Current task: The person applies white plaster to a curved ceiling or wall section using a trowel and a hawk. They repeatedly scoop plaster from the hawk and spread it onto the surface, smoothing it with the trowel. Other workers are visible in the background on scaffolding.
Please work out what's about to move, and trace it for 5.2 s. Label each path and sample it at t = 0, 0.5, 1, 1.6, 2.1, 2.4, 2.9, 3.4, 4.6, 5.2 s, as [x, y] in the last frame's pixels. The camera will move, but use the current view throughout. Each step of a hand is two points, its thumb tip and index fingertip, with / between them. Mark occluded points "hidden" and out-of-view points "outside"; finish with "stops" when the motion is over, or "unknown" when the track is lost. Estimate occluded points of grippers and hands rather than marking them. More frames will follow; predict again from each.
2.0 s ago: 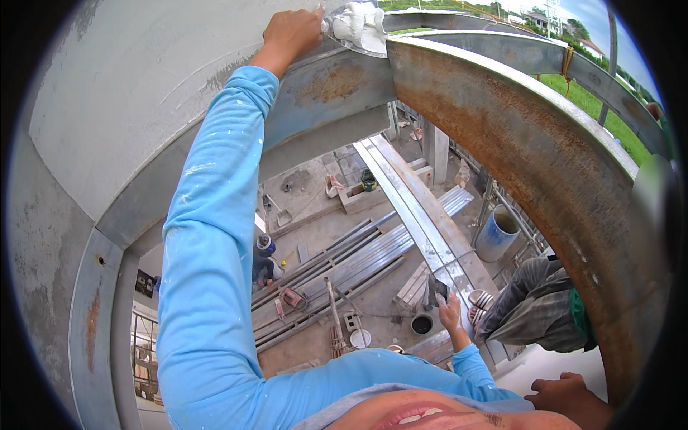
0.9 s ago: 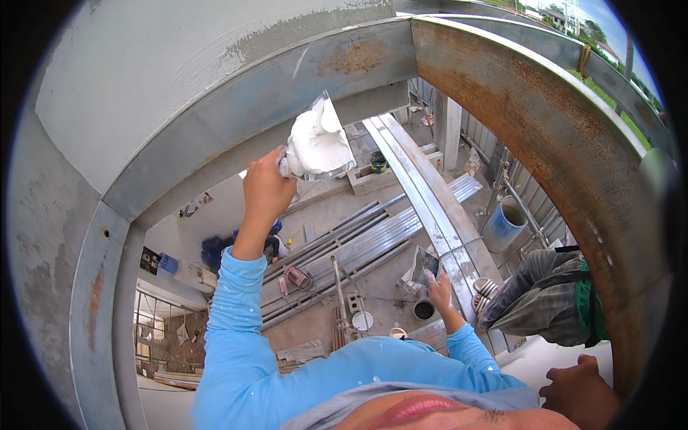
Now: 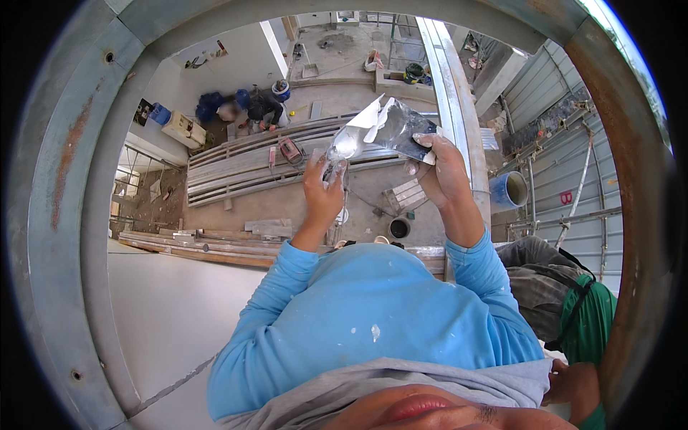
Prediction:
wide plaster-holding taping knife: [353, 135] [349, 150] [314, 168] [293, 170] [271, 195] [271, 182] [254, 180] [247, 186] [249, 183] [252, 193]
small steel scraper with blue grip: [405, 130] [533, 42] hidden hidden hidden hidden hidden hidden hidden hidden
left hand: [340, 168]/[336, 151] [351, 184]/[339, 174] [317, 196]/[312, 192] [295, 195]/[293, 191] [282, 211]/[279, 207] [279, 199]/[276, 193] [267, 191]/[265, 188] [261, 195]/[261, 195] [264, 190]/[265, 192] [269, 197]/[269, 201]
right hand: [424, 135]/[416, 134] [541, 56]/[535, 45] unknown

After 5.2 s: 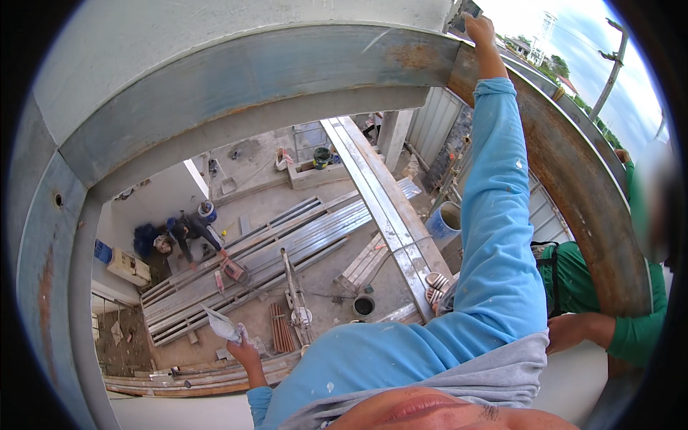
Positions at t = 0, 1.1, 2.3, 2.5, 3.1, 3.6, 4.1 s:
wide plaster-holding taping knife: [224, 326] [202, 352] [216, 341] [214, 343] [200, 306] [253, 240] [262, 234]
small steel scraper with blue grip: [463, 15] hidden outside outside [150, 86] [303, 190] [345, 211]
left hand: [241, 326]/[242, 329] [218, 346]/[224, 357] [235, 342]/[236, 344] [230, 342]/[233, 349] [225, 326]/[217, 314] [250, 303]/[257, 260] [277, 287]/[263, 256]
right hand: [462, 11]/[474, 20] [218, 15]/outside [435, 9]/[446, 12] outside [150, 98]/[155, 88] [325, 219]/[319, 193] [353, 223]/[347, 210]

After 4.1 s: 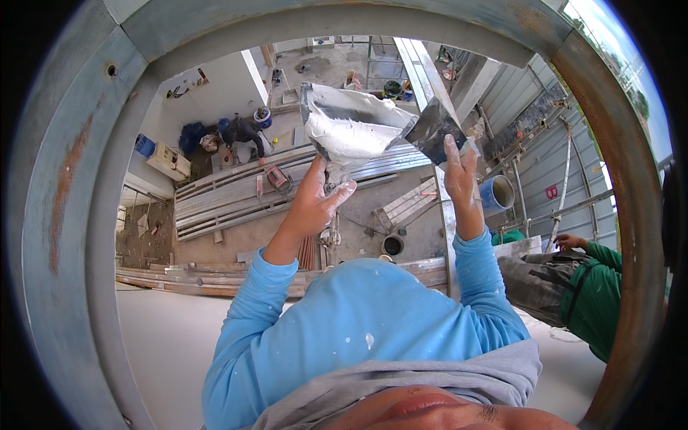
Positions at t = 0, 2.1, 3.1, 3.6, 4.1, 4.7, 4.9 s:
wide plaster-holding taping knife: [350, 127] [298, 168] [300, 169] [321, 181] [335, 148] [323, 170] [312, 181]
small steel scraper with blue grip: [437, 132] [581, 31] hidden hidden hidden hidden hidden
left hand: [350, 186]/[343, 150] [322, 197]/[309, 187] [330, 199]/[311, 189] [353, 206]/[328, 202] [359, 176]/[344, 167] [354, 196]/[332, 190] [339, 208]/[317, 200]
right hand: [443, 146]/[440, 132] [589, 19]/[590, 26] unknown

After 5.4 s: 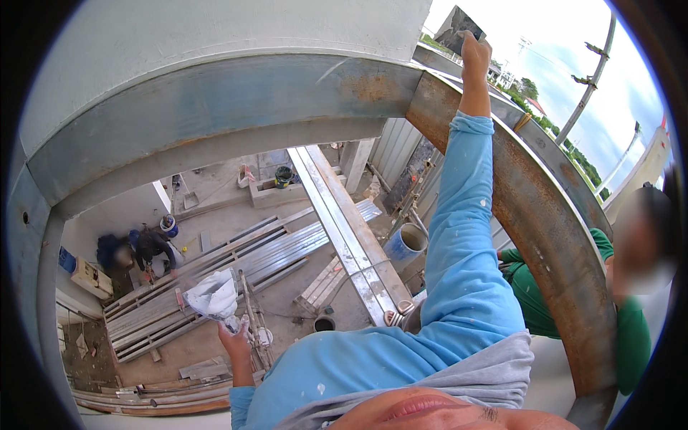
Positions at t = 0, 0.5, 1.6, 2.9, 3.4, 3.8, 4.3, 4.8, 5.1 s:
wide plaster-holding taping knife: [214, 297] [212, 303] [211, 279] [131, 354] [143, 362] [150, 345] [137, 356] [145, 364] [151, 339]
small steel scraper with blue grip: [459, 30] [461, 10] [396, 81] hidden outside [436, 19] outside [170, 5] [432, 45]
left hand: [243, 318]/[228, 312] [245, 326]/[229, 318] [252, 319]/[231, 302] [168, 380]/[152, 367] [181, 382]/[162, 369] [190, 369]/[172, 356] [176, 379]/[157, 367] [183, 380]/[166, 371] [189, 365]/[173, 354]
right hand: [461, 33]/[473, 39] [466, 2]/[464, 3] [395, 96]/[392, 88] [102, 79]/[113, 67] outside [428, 24]/[434, 29] outside outside [428, 45]/[428, 53]

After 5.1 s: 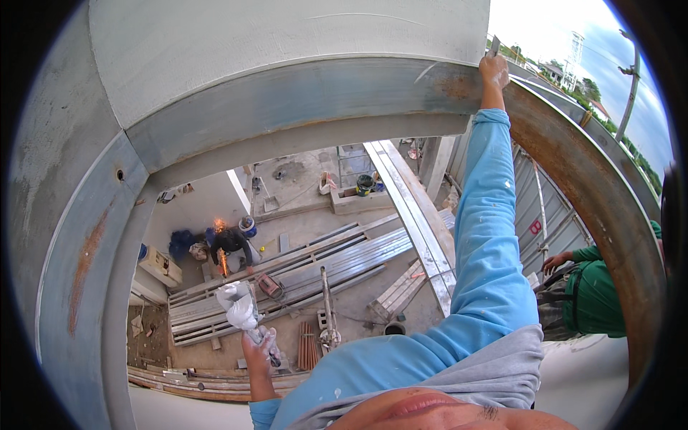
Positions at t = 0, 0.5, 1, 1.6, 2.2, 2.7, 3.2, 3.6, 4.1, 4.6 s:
wide plaster-holding taping knife: [238, 305] [232, 314] [229, 311] [236, 301] [213, 315] [222, 312] [252, 291] [236, 307] [221, 325] [243, 300]
small steel scraper with blue grip: [493, 47] [379, 24] [197, 43] [483, 42] [246, 42] outside outside outside [168, 4] [499, 7]
left hand: [273, 333]/[258, 321] [268, 339]/[252, 329] [266, 336]/[247, 325] [272, 328]/[255, 315] [249, 338]/[233, 326] [259, 336]/[242, 324] [289, 316]/[271, 305] [274, 330]/[254, 319] [258, 342]/[239, 332] [279, 324]/[263, 314]
right hand: [490, 48]/[491, 55] [364, 41]/[385, 38] [211, 55]/[219, 50] [475, 47]/[483, 52] [235, 59]/[264, 40] outside outside outside outside [493, 14]/[496, 14]

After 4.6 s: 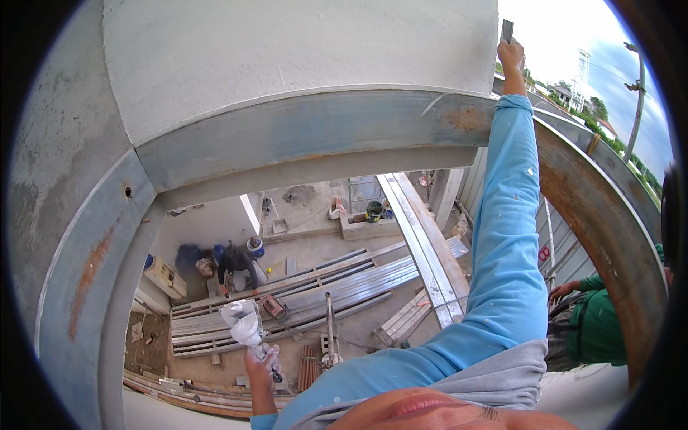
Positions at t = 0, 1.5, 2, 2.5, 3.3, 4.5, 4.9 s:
wide plaster-holding taping knife: [243, 324] [240, 342] [240, 338] [193, 321] [222, 280] [242, 245] [341, 141]
small steel scraper with blue grip: [506, 32] [496, 50] [307, 32] [257, 145] [260, 299] [400, 181] outside
left hand: [277, 350]/[262, 339] [273, 367]/[260, 358] [278, 365]/[262, 353] [230, 350]/[220, 335] [253, 309]/[236, 290] [250, 280]/[239, 265] [307, 151]/[312, 133]
right hand: [501, 40]/[504, 40] [489, 54]/[493, 58] [304, 54]/[322, 32] [256, 163]/[261, 152] [270, 303]/[260, 293] [413, 189]/[409, 177] outside

